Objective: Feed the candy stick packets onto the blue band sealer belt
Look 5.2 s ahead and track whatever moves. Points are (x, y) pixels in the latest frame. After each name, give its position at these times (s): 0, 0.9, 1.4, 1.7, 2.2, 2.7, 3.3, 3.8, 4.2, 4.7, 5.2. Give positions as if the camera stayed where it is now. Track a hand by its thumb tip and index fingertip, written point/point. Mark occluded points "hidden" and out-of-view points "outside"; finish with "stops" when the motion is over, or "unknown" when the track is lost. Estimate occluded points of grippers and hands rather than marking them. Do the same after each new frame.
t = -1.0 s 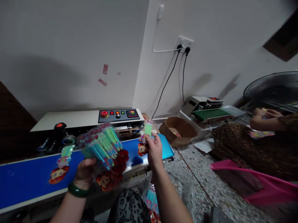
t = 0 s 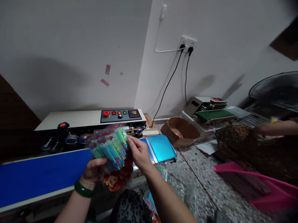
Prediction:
bunch of candy stick packets: (112, 155) (116, 155) (105, 154) (106, 154) (114, 155) (115, 157) (111, 155) (110, 156) (113, 158) (110, 156) (110, 155)
green candy stick packet: (117, 149) (11, 171) hidden hidden hidden hidden hidden hidden hidden hidden hidden
blue-green candy stick packet: hidden (134, 137) (149, 146) (140, 147) (111, 153) (55, 166) hidden hidden hidden hidden hidden
blue-green candy stick packet: hidden hidden hidden hidden hidden (129, 140) (150, 146) (136, 149) (115, 153) (65, 164) (65, 164)
blue-green candy stick packet: hidden hidden hidden hidden hidden hidden hidden hidden hidden (148, 143) (138, 147)
left hand: (106, 157)/(110, 144) (112, 157)/(117, 141) (99, 155)/(101, 139) (100, 156)/(104, 138) (109, 157)/(115, 141) (111, 158)/(116, 141) (107, 158)/(113, 144) (103, 159)/(109, 141) (109, 159)/(115, 146) (104, 158)/(108, 142) (104, 158)/(110, 143)
right hand: (129, 140)/(124, 136) (137, 140)/(140, 137) (149, 143)/(150, 143) (141, 140)/(144, 140) (130, 139)/(129, 140) (137, 142)/(135, 141) (149, 141)/(151, 139) (140, 137)/(141, 136) (131, 140)/(132, 142) (151, 137)/(152, 135) (140, 135)/(142, 136)

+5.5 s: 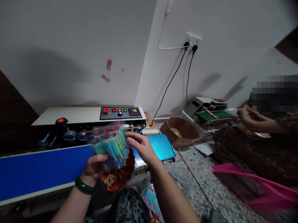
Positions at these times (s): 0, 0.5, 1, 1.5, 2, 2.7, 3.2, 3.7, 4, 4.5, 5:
bunch of candy stick packets: (113, 154) (115, 155) (117, 155) (112, 155) (116, 155) (111, 154) (115, 154) (112, 155) (104, 153) (110, 154) (117, 155)
blue-green candy stick packet: (121, 148) (74, 157) (74, 157) hidden hidden hidden hidden hidden hidden hidden hidden
green candy stick packet: hidden (129, 136) (146, 140) (144, 144) (117, 149) (39, 163) hidden hidden hidden hidden hidden
green candy stick packet: hidden hidden hidden hidden (131, 137) (138, 147) (108, 152) (45, 163) (45, 163) hidden hidden
green candy stick packet: hidden hidden hidden hidden hidden hidden hidden (143, 136) (148, 144) (124, 149) (83, 155)
left hand: (107, 156)/(115, 140) (111, 157)/(116, 143) (114, 157)/(120, 143) (106, 155)/(109, 139) (113, 156)/(119, 142) (107, 156)/(113, 140) (110, 155)/(117, 138) (110, 156)/(113, 150) (99, 154)/(102, 137) (105, 156)/(110, 140) (112, 155)/(116, 147)
right hand: (129, 139)/(126, 134) (130, 138)/(130, 140) (147, 136)/(147, 134) (142, 138)/(144, 138) (133, 136)/(130, 137) (139, 137)/(141, 138) (131, 139)/(130, 141) (141, 137)/(143, 133) (148, 140)/(150, 141) (134, 136)/(132, 133) (136, 137)/(136, 140)

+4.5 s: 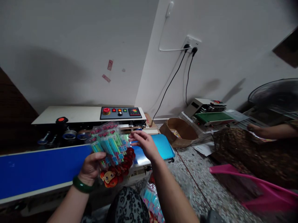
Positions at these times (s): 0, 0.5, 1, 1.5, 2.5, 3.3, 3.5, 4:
bunch of candy stick packets: (111, 153) (117, 154) (112, 151) (111, 152) (110, 152) (116, 155) (116, 154) (111, 153)
green candy stick packet: (124, 148) (84, 154) (84, 154) hidden hidden hidden hidden hidden
blue-green candy stick packet: hidden hidden (149, 139) (142, 144) (59, 159) hidden hidden hidden
blue candy stick packet: hidden hidden hidden hidden (150, 143) (107, 150) (90, 152) (90, 152)
blue candy stick packet: hidden hidden hidden hidden hidden hidden (131, 136) (147, 144)
left hand: (105, 154)/(111, 139) (113, 154)/(116, 146) (110, 152)/(110, 149) (107, 154)/(111, 138) (108, 153)/(109, 148) (115, 156)/(119, 141) (116, 154)/(120, 145) (110, 153)/(108, 151)
right hand: (135, 135)/(132, 133) (136, 136)/(136, 139) (152, 135)/(153, 133) (142, 137)/(145, 138) (154, 137)/(155, 135) (128, 142)/(129, 142) (134, 137)/(136, 140) (147, 139)/(149, 137)

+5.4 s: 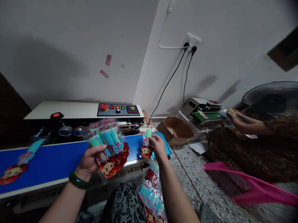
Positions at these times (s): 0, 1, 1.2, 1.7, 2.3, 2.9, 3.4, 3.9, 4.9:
bunch of candy stick packets: (108, 147) (110, 147) (112, 147) (115, 155) (111, 154) (113, 157) (108, 151) (113, 150) (105, 148)
green candy stick packet: (148, 142) (85, 151) (85, 151) (85, 151) hidden hidden hidden hidden hidden
green candy stick packet: hidden (126, 137) (125, 138) (137, 139) (144, 142) (110, 147) (60, 154) (60, 154) hidden
blue-green candy stick packet: hidden hidden hidden hidden hidden (133, 139) (136, 142) (111, 143) (8, 148)
left hand: (108, 147)/(108, 144) (113, 144)/(114, 135) (115, 145)/(117, 138) (113, 154)/(116, 149) (107, 154)/(114, 139) (110, 157)/(119, 144) (108, 151)/(108, 151) (113, 149)/(117, 140) (102, 147)/(100, 146)
right hand: (149, 136)/(149, 135) (133, 133)/(132, 136) (128, 137)/(127, 136) (140, 136)/(144, 135) (142, 138)/(144, 138) (134, 139)/(134, 136) (139, 134)/(141, 134) (129, 137)/(129, 138) (144, 138)/(146, 138)

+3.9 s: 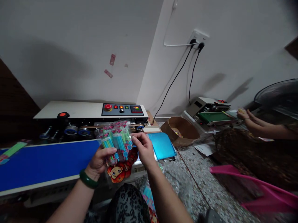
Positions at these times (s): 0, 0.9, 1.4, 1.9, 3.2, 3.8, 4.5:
bunch of candy stick packets: (117, 151) (109, 148) (117, 151) (119, 152) (116, 150) (114, 148) (117, 148)
blue-green candy stick packet: (115, 144) (17, 147) hidden hidden hidden hidden hidden
blue candy stick packet: hidden (148, 144) (123, 147) (81, 152) hidden hidden hidden
green candy stick packet: hidden hidden hidden (134, 139) (97, 147) (97, 147) hidden
green candy stick packet: hidden hidden hidden hidden (129, 140) (147, 143) (110, 148)
left hand: (117, 149)/(121, 140) (106, 147)/(104, 147) (117, 149)/(120, 141) (120, 150)/(122, 139) (119, 147)/(121, 135) (116, 146)/(117, 137) (118, 146)/(119, 134)
right hand: (133, 137)/(133, 138) (148, 139)/(150, 139) (135, 139)/(132, 134) (141, 138)/(138, 133) (134, 136)/(135, 136) (149, 137)/(151, 135) (134, 137)/(132, 135)

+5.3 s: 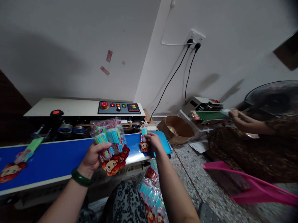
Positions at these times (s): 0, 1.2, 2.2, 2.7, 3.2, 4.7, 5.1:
bunch of candy stick packets: (110, 146) (111, 145) (115, 147) (110, 146) (112, 146) (116, 147) (118, 148)
blue candy stick packet: (144, 140) (48, 152) hidden hidden hidden hidden hidden
green candy stick packet: hidden (147, 140) (89, 148) (89, 148) hidden hidden hidden
green candy stick packet: hidden hidden (130, 134) (145, 137) (128, 138) hidden hidden
left hand: (112, 144)/(113, 138) (114, 142)/(114, 134) (118, 142)/(117, 133) (115, 143)/(114, 139) (115, 142)/(115, 133) (119, 144)/(119, 135) (121, 144)/(121, 135)
right hand: (143, 134)/(145, 134) (147, 135)/(149, 133) (137, 131)/(136, 134) (146, 135)/(148, 132) (136, 134)/(134, 132) (130, 138)/(130, 135) (136, 142)/(136, 139)

